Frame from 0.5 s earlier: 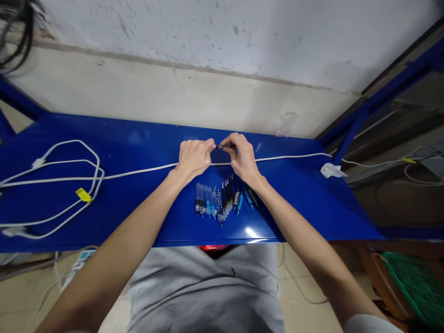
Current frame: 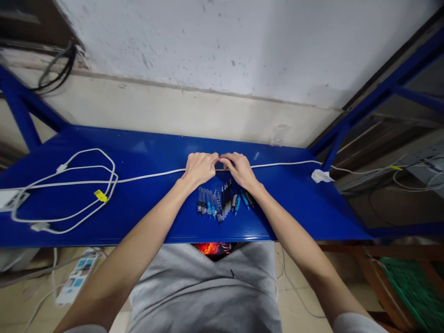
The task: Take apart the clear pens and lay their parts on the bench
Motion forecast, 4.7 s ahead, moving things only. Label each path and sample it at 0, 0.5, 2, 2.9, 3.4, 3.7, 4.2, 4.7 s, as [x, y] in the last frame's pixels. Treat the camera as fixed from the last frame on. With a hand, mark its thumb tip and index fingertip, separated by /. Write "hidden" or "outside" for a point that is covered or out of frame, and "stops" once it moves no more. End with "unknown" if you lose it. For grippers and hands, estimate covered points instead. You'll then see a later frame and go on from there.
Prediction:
dark pen grip with tip: hidden hidden [234, 162] [238, 167] [246, 176] [250, 182] [257, 190] [257, 190]
black ink refill: hidden hidden [220, 156] [217, 149] [217, 150] [218, 150] [229, 155] [248, 161]
left hand: [214, 160]/[215, 164] [215, 160]/[215, 165] [213, 156]/[215, 161] [207, 152]/[209, 158] [207, 153]/[209, 158] [207, 153]/[209, 158] [221, 158]/[221, 163] [219, 155]/[224, 151]
right hand: [220, 159]/[219, 160] [227, 159]/[223, 163] [224, 162]/[222, 164] [228, 174]/[228, 173] [220, 190]/[220, 195] [229, 172]/[229, 175] [242, 169]/[243, 167] [252, 144]/[252, 152]

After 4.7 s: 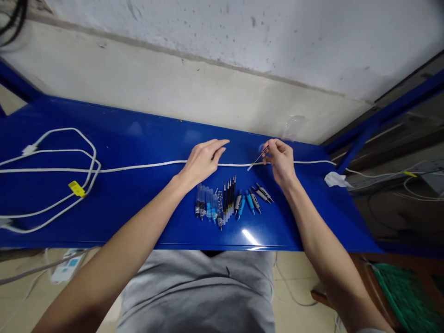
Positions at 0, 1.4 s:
left hand: [225, 148]/[230, 144] [193, 147]/[189, 150]
right hand: [267, 138]/[264, 147] [255, 161]/[263, 164]

